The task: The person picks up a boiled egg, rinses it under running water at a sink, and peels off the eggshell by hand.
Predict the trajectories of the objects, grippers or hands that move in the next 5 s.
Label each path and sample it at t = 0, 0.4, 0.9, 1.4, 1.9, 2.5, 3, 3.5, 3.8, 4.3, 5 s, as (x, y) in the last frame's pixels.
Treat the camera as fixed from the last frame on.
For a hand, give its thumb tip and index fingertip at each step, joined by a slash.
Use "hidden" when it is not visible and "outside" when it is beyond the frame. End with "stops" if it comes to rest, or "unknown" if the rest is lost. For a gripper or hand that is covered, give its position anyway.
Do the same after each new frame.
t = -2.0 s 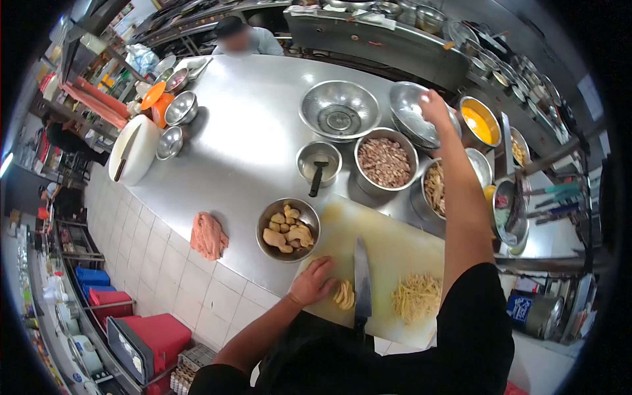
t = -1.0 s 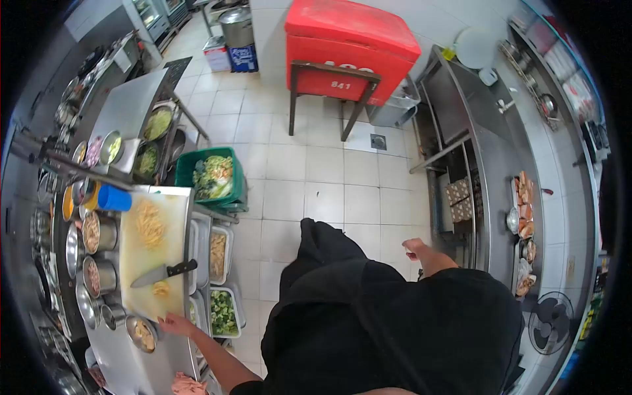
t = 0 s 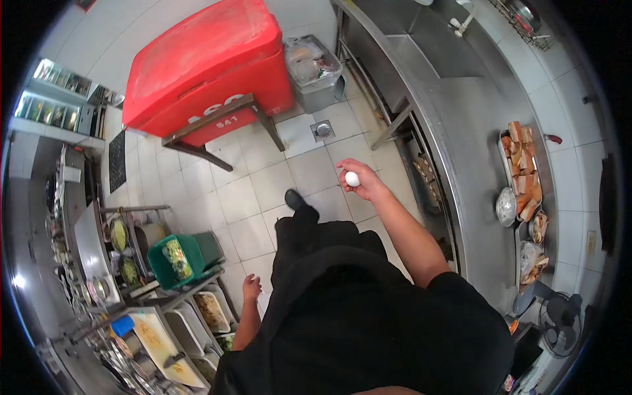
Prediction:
white boiled egg: (353, 179) (416, 119) (436, 51) (449, 24) (448, 24) (436, 27) stops
left hand: (258, 276)/(253, 273) (253, 170)/(252, 169) (266, 118)/(264, 118) (286, 103)/(283, 105) (280, 92)/(276, 94) (281, 90)/(277, 92) (286, 99)/(282, 100) (285, 102)/(282, 105) (289, 99)/(285, 100) (294, 95)/(288, 96) (293, 103)/(288, 104)
right hand: (344, 165)/(340, 166) (415, 99)/(408, 99) (442, 40)/(437, 41) (454, 18)/(447, 19) (454, 18)/(449, 20) (438, 24)/(435, 24) stops

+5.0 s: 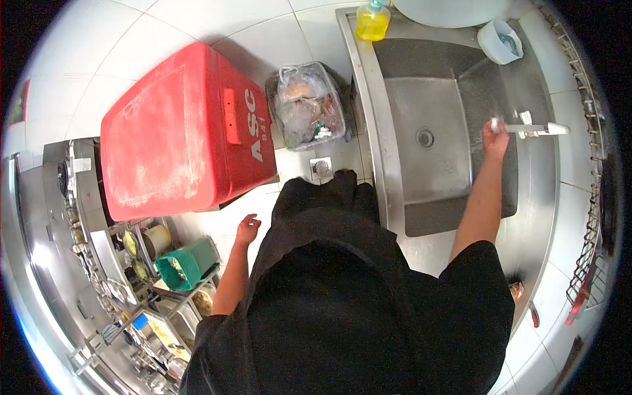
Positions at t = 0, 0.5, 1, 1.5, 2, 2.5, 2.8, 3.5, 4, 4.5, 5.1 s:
white boiled egg: (496, 125) (497, 128) (484, 132) (477, 127) (486, 138) (429, 126) (405, 132) (403, 123) (335, 117) (288, 131) (288, 128)
left hand: (259, 222)/(256, 216) (260, 221)/(256, 214) (268, 211)/(267, 203) (263, 89)/(286, 73) (261, 67)/(279, 53) (281, 149)/(287, 138) (298, 165)/(302, 155) (302, 159)/(305, 150) (323, 142)/(313, 114) (294, 142)/(284, 122) (291, 136)/(285, 118)
right hand: (504, 121)/(497, 119) (501, 123)/(497, 122) (487, 126)/(483, 126) (477, 120)/(475, 121) (491, 136)/(487, 132) (431, 122)/(434, 120) (409, 128)/(415, 122) (407, 119)/(408, 114) (349, 110)/(339, 110) (294, 121)/(292, 122) (297, 112)/(297, 116)

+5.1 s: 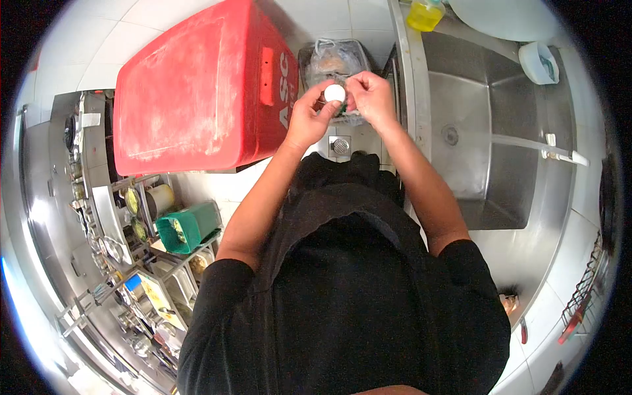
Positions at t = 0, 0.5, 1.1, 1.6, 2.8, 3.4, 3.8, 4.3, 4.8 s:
white boiled egg: (335, 95) (324, 77) (316, 75) (320, 67) (326, 66) (328, 76) stops
left hand: (338, 104)/(333, 84) (327, 86)/(324, 65) (313, 77)/(318, 61) (322, 70)/(325, 55) (315, 61)/(328, 55) (317, 68)/(330, 64) (322, 69)/(336, 66) (321, 69)/(332, 63) (323, 72)/(327, 62)
right hand: (347, 81)/(346, 85) (335, 71)/(333, 77) (333, 70)/(333, 71) (338, 60)/(336, 60) (343, 61)/(342, 59) (349, 66)/(347, 65) (339, 67)/(335, 63) (350, 64)/(348, 66) (339, 74)/(337, 74)

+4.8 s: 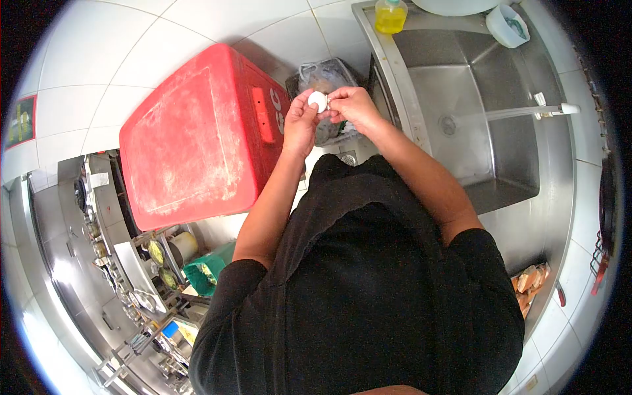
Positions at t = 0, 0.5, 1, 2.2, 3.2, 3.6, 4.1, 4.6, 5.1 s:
left hand: (313, 102)/(314, 91) (314, 100)/(316, 90) (314, 100)/(316, 91) (304, 101)/(307, 92) (305, 99)/(307, 89) (306, 102)/(308, 91) (306, 101)/(307, 91) (301, 101)/(307, 91) (300, 100)/(307, 92)
right hand: (328, 101)/(326, 100) (327, 95)/(325, 95) (328, 95)/(324, 94) (323, 96)/(320, 93) (320, 95)/(319, 94) (321, 96)/(322, 95) (320, 94)/(319, 95) (329, 84)/(328, 85) (317, 92)/(317, 91)

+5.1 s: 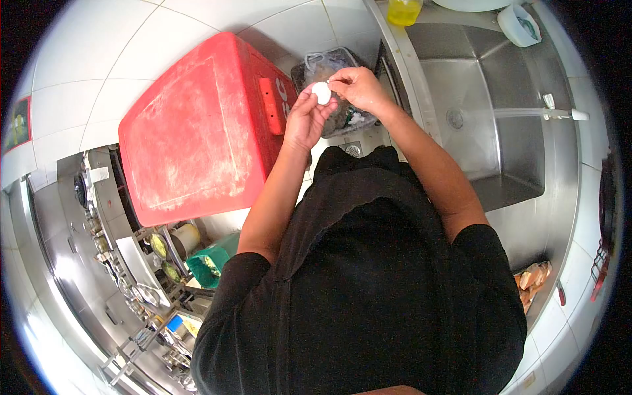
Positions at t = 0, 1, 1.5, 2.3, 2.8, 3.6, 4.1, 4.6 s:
white boiled egg: (321, 93) (322, 94) (325, 97) (332, 100) (333, 100) (330, 97) (326, 96) (333, 94)
left hand: (313, 93)/(320, 84) (314, 93)/(321, 84) (316, 95)/(325, 85) (321, 99)/(332, 89) (323, 101)/(332, 90) (320, 100)/(327, 85) (316, 99)/(322, 83) (322, 95)/(330, 82)
right hand: (331, 84)/(330, 83) (328, 84)/(328, 84) (338, 75)/(336, 73) (339, 86)/(339, 87) (343, 84)/(344, 84) (341, 96)/(343, 100) (338, 96)/(336, 96) (349, 96)/(347, 95)

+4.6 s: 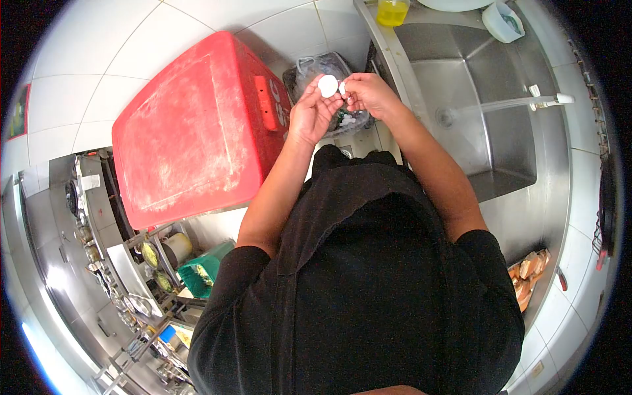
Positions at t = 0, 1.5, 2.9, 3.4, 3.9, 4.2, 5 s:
white boiled egg: (328, 86) (334, 92) (407, 66) (499, 99) (520, 104) (503, 87) (316, 56)
left hand: (317, 87)/(324, 75) (325, 91)/(332, 82) (403, 63)/(408, 56) (501, 101)/(502, 97) (523, 107)/(519, 105) (503, 86)/(505, 81) (309, 54)/(315, 48)
right hand: (344, 87)/(341, 87) (494, 246)/(491, 212) (521, 94)/(518, 91) (533, 97)/(529, 92) (532, 96)/(529, 92) (515, 80)/(512, 75) (323, 45)/(324, 44)

